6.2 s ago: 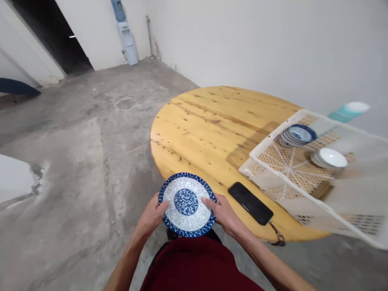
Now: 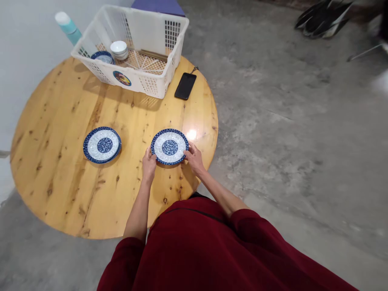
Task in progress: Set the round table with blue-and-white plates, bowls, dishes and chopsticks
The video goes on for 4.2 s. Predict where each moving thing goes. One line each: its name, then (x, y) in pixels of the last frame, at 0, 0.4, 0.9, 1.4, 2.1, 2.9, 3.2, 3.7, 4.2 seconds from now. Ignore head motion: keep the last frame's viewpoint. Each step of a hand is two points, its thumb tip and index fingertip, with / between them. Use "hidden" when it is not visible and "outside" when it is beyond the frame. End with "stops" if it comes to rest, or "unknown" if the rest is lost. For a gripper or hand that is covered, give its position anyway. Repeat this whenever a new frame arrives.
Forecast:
left hand: (157, 153)/(154, 144) (159, 156)/(156, 147) (156, 158)/(155, 155) (154, 167)/(154, 166) (164, 191)/(164, 189) (124, 229)/(128, 220) (120, 223)/(124, 215) (123, 213)/(126, 207) (118, 206)/(122, 201)
right hand: (184, 152)/(182, 144) (185, 155)/(185, 145) (207, 154)/(208, 151) (215, 166)/(214, 165) (224, 178)/(223, 176) (185, 224)/(186, 219) (178, 185)/(178, 184) (178, 163)/(178, 164) (175, 165)/(176, 164)

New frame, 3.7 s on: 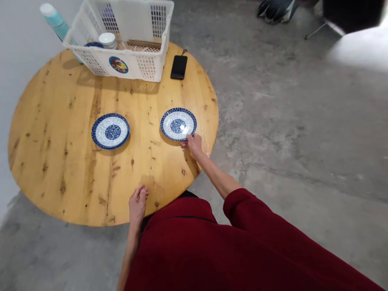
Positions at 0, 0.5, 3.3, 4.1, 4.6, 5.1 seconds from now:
blue-and-white plate: hidden hidden (119, 167) (120, 182) (120, 181) (122, 178)
left hand: (145, 188)/(145, 187) (138, 184)/(140, 182) unknown
right hand: (187, 135)/(188, 135) (184, 137)/(185, 136) (135, 175)/(138, 170) (133, 195)/(136, 189) (131, 196)/(136, 189) (134, 197)/(141, 189)

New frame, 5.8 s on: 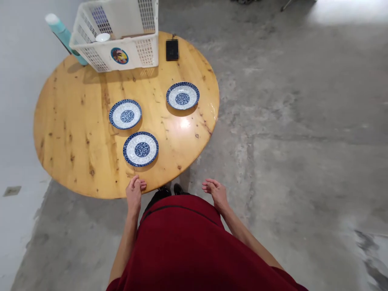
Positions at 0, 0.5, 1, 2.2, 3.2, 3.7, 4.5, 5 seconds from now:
left hand: (139, 179)/(138, 176) (148, 183)/(147, 181) (108, 211)/(111, 205) (85, 192)/(91, 187) (83, 167)/(92, 164) (85, 165)/(94, 163) (82, 166)/(91, 165) (76, 169)/(85, 169)
right hand: (207, 183)/(206, 181) (211, 191)/(210, 190) (185, 200)/(185, 199) (139, 174)/(140, 176) (141, 163)/(140, 164) (140, 164)/(140, 164) (148, 164)/(153, 163) (139, 123)/(140, 125)

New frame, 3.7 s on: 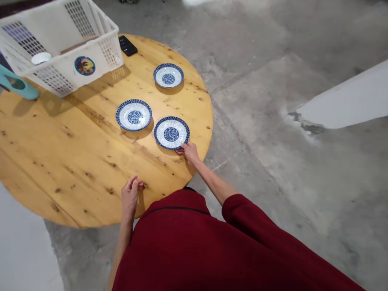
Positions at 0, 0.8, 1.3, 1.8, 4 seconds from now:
blue-and-white plate: hidden hidden hidden (135, 120) (116, 181)
left hand: (138, 179)/(138, 177) (134, 183)/(136, 182) (129, 192)/(131, 192) (131, 193)/(133, 194) (108, 199)/(110, 206)
right hand: (180, 145)/(181, 145) (192, 135)/(191, 135) (153, 114)/(153, 117) (151, 119)/(150, 121) (136, 172)/(136, 175)

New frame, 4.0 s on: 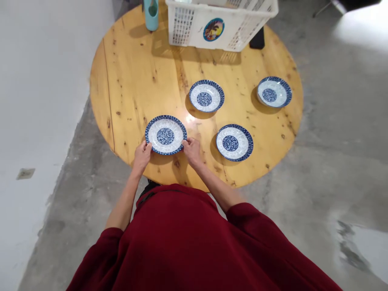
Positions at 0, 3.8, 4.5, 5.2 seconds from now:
blue-and-white plate: (166, 135) (161, 127) stops
left hand: (152, 143)/(149, 150) (140, 135)/(142, 139) (144, 176)/(148, 172) (114, 163)/(119, 160)
right hand: (183, 141)/(181, 144) (186, 167)/(187, 168) (186, 173)/(186, 172) (185, 167)/(184, 167)

